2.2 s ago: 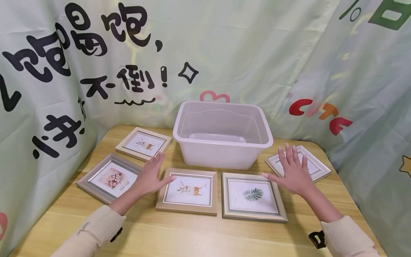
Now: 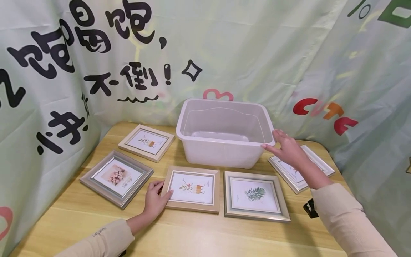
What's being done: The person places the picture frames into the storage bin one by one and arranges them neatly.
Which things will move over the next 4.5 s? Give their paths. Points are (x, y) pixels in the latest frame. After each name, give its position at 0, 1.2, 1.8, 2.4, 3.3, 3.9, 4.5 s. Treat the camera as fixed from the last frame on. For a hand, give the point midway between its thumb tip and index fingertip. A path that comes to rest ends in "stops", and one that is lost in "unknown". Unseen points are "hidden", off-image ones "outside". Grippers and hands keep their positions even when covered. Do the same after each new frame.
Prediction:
light wooden frame with deer picture: (191, 189) (185, 186) (177, 180) (169, 171) (160, 156) (158, 144) (156, 129)
left hand: (171, 188) (164, 177) (157, 166) (153, 155) (152, 140) (149, 124) (143, 103)

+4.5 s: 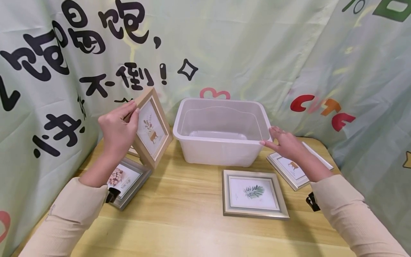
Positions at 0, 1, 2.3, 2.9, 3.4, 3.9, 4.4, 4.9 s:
light wooden frame with deer picture: (151, 130) (140, 113) (176, 90) (187, 95) (190, 104) (189, 112) (191, 118) (190, 119)
left hand: (138, 104) (122, 83) (158, 63) (173, 75) (181, 88) (183, 97) (186, 107) (187, 112)

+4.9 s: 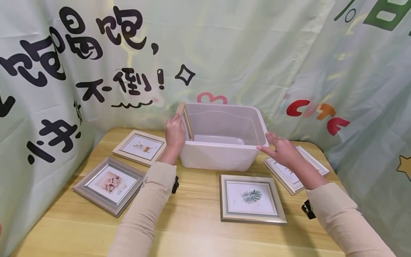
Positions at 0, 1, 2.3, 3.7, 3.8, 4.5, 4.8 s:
left hand: (184, 117) (185, 119) (172, 117) (136, 149) (135, 152) (123, 171) (113, 175)

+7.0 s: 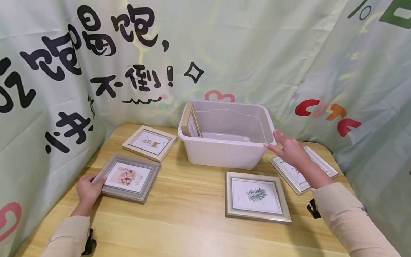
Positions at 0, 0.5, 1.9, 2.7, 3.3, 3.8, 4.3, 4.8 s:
gray frame with pink flower picture: (127, 177) (129, 174) (142, 163) (150, 161) (152, 152) (152, 139) (152, 125) (154, 111)
left hand: (101, 178) (102, 171) (122, 148) (137, 148) (142, 141) (140, 131) (135, 117) (135, 103)

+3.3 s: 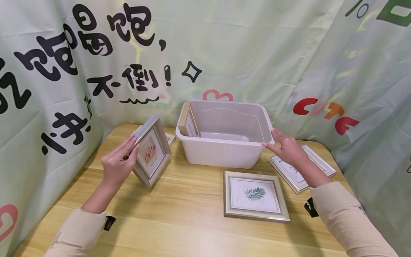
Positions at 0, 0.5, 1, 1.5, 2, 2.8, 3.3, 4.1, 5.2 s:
gray frame with pink flower picture: (150, 152) (149, 139) (149, 125) (150, 111) (153, 98) (177, 90) (191, 96) (197, 107) (196, 117)
left hand: (139, 142) (137, 131) (132, 118) (132, 103) (134, 90) (158, 78) (177, 85) (189, 99) (196, 114)

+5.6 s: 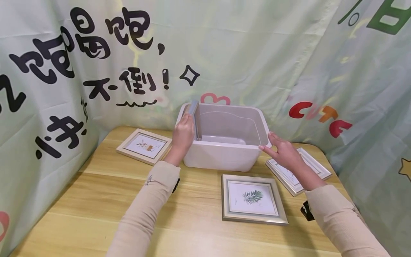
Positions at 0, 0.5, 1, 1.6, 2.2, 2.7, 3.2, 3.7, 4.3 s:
left hand: (194, 118) (193, 121) (194, 122) (173, 117) (165, 140) (164, 157) (159, 166) stops

